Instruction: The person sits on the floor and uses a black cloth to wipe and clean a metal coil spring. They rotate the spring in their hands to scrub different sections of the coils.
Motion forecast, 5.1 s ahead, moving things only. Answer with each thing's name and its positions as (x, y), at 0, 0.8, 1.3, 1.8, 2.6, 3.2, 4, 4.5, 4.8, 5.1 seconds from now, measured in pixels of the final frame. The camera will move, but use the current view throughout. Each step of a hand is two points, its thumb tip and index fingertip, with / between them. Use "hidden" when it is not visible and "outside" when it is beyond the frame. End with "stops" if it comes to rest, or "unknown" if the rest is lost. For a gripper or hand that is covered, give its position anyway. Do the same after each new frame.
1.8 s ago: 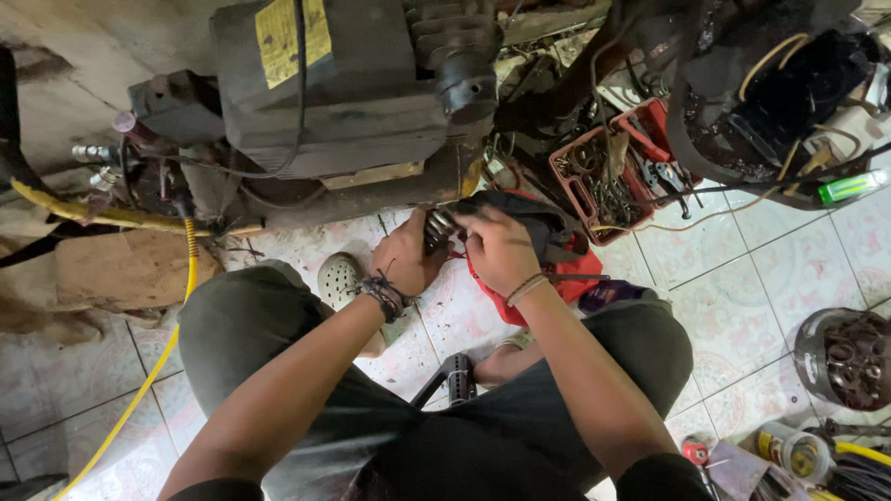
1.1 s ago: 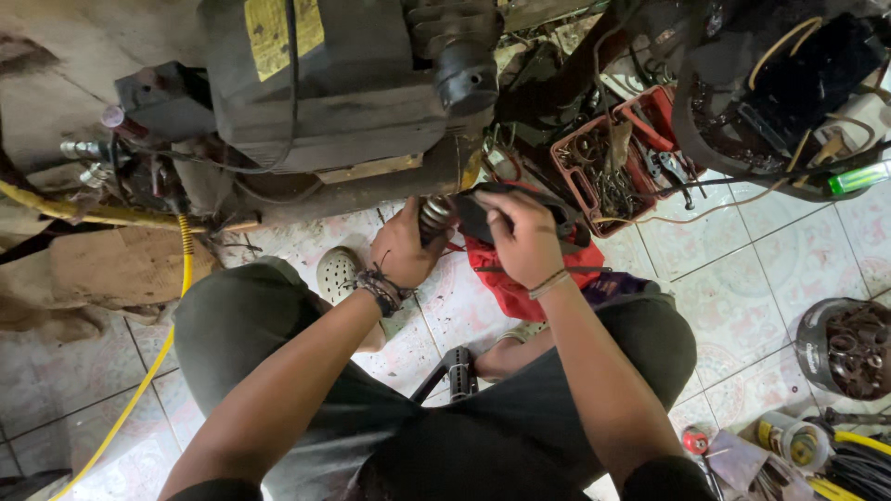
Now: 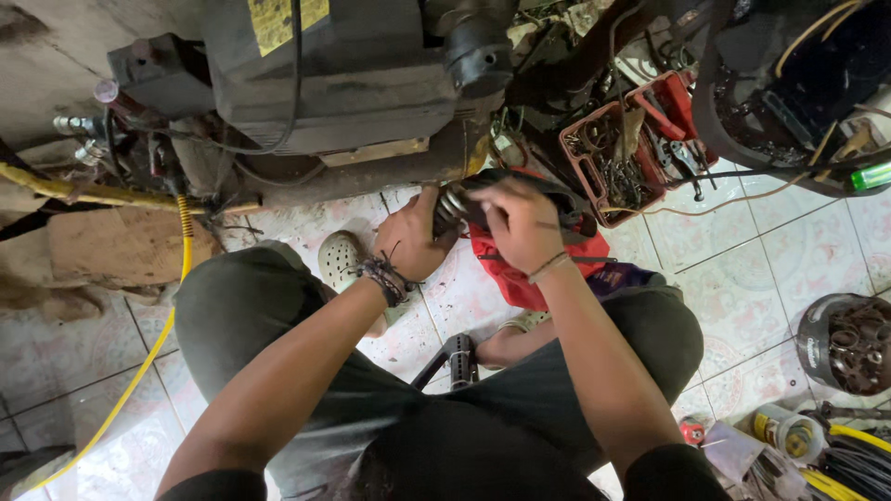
right hand: (487, 207)/(472, 200) (489, 203)/(469, 192) (499, 200)/(486, 192) (473, 211)/(451, 204) (477, 209)/(456, 204) (493, 197)/(471, 192) (487, 207)/(455, 207) (486, 199)/(484, 203) (481, 204)/(488, 188) (508, 182)/(516, 178)

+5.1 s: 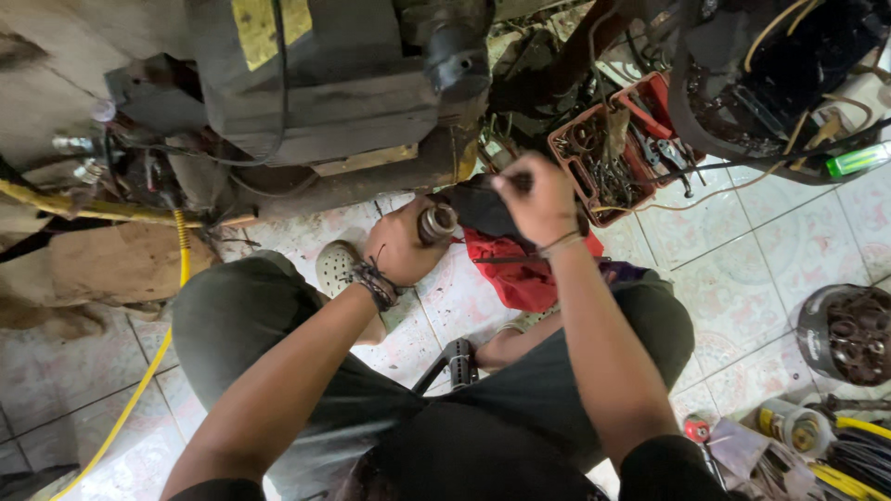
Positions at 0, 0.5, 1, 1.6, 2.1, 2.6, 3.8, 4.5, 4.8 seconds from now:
left hand: (451, 237)/(434, 212) (452, 239)/(438, 212) (445, 238)/(431, 209) (439, 239)/(424, 209) (438, 237)/(427, 206) (440, 239)/(428, 209) (431, 224)/(414, 202) (434, 234)/(419, 201) (429, 232)/(415, 204)
right hand: (495, 183)/(503, 179) (448, 215)/(455, 212) (478, 175)/(486, 184) (464, 199)/(481, 198) (461, 203)/(474, 203) (446, 215)/(454, 216) (459, 195)/(470, 190) (468, 192)/(478, 190) (459, 194)/(470, 195)

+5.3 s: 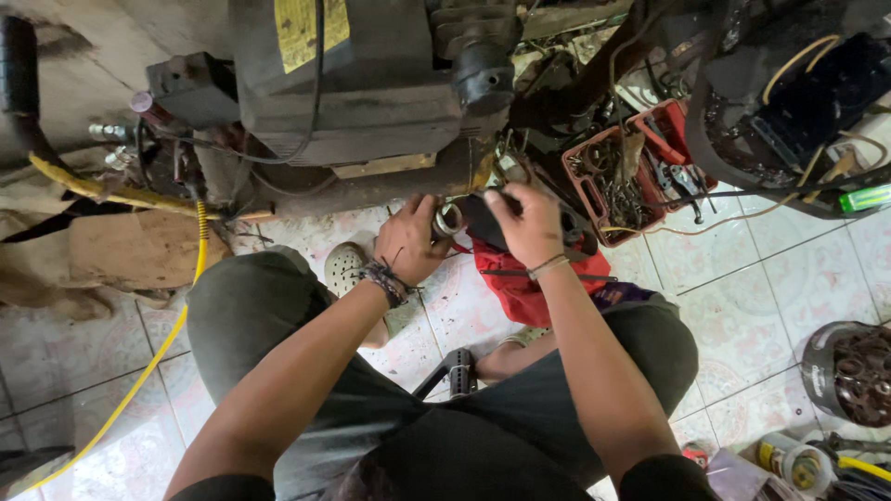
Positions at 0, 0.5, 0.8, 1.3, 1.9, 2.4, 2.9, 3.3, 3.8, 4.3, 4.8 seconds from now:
right hand: (484, 196)/(497, 201) (472, 225)/(482, 229) (467, 229)/(473, 236) (506, 185)/(522, 191) (497, 199)/(498, 198) (489, 196)/(499, 195) (458, 223)/(467, 219) (463, 229)/(469, 232) (490, 189)/(496, 195) (465, 221)/(474, 220) (495, 196)/(509, 196)

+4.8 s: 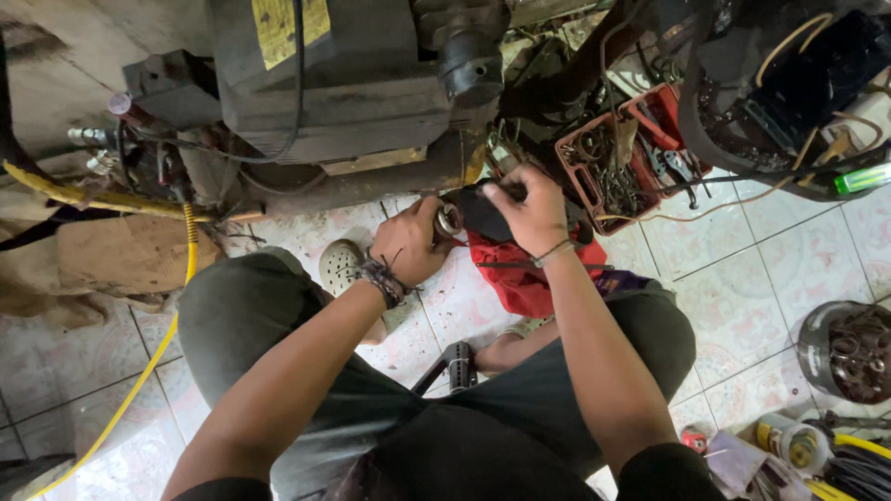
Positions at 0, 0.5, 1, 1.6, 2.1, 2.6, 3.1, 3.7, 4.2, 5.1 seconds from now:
right hand: (488, 189)/(502, 188) (454, 223)/(462, 219) (468, 200)/(482, 197) (452, 212)/(460, 211) (478, 187)/(490, 189) (452, 219)/(463, 213) (472, 187)/(488, 183) (458, 204)/(470, 199) (484, 182)/(500, 179) (457, 203)/(469, 198)

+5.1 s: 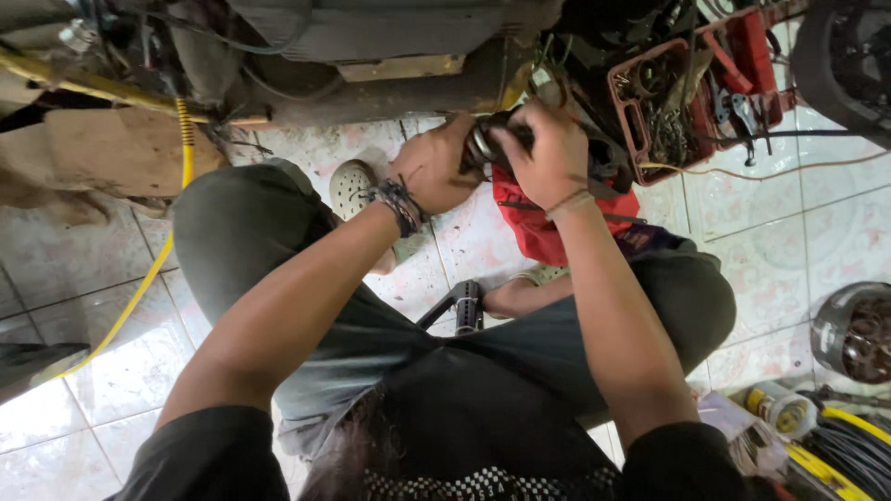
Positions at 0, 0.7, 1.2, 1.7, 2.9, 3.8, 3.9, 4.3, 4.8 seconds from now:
metal coil spring: (479, 143) (480, 151) (478, 151) (475, 154) (393, 143) (103, 264) (125, 235) (301, 175) (498, 151)
left hand: (485, 172)/(475, 137) (481, 178)/(476, 143) (485, 180)/(475, 142) (490, 180)/(480, 144) (403, 165)/(389, 132) (153, 281)/(106, 249) (170, 264)/(121, 223) (327, 204)/(293, 172) (505, 179)/(476, 154)
right hand: (495, 130)/(510, 126) (500, 130)/(516, 129) (523, 112)/(539, 113) (486, 141)/(497, 140) (422, 112)/(434, 117) (93, 200)/(129, 190) (137, 135)/(185, 135) (350, 80)/(378, 94) (531, 134)/(548, 129)

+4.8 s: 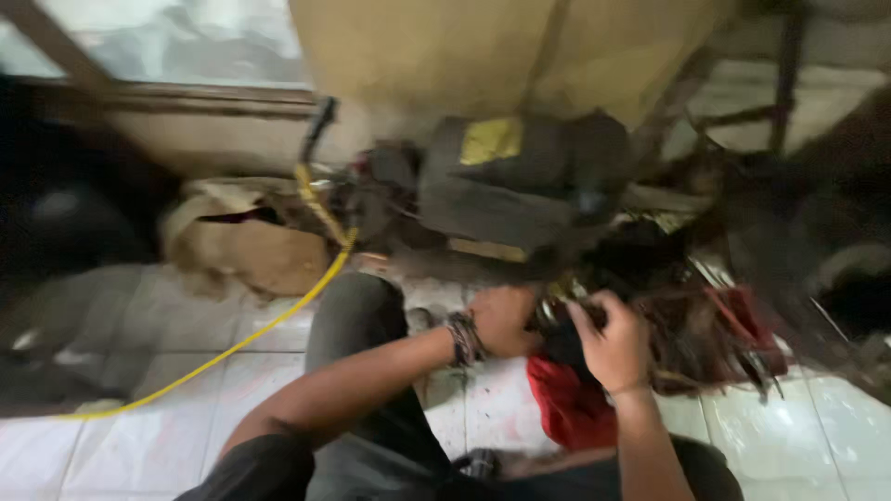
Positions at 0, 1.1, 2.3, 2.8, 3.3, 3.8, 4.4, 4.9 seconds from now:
left hand: (549, 333)/(531, 313) (554, 338)/(556, 302) (548, 337)/(545, 309) (542, 341)/(545, 314) (540, 340)/(541, 315) (538, 324)/(536, 297) (531, 334)/(531, 304) (532, 338)/(537, 309)
right hand: (572, 305)/(584, 307) (568, 315)/(577, 320) (579, 312)/(587, 318) (558, 327)/(570, 329) (570, 309)/(581, 318) (577, 311)/(574, 324) (569, 308)/(577, 321) (553, 322)/(559, 329)

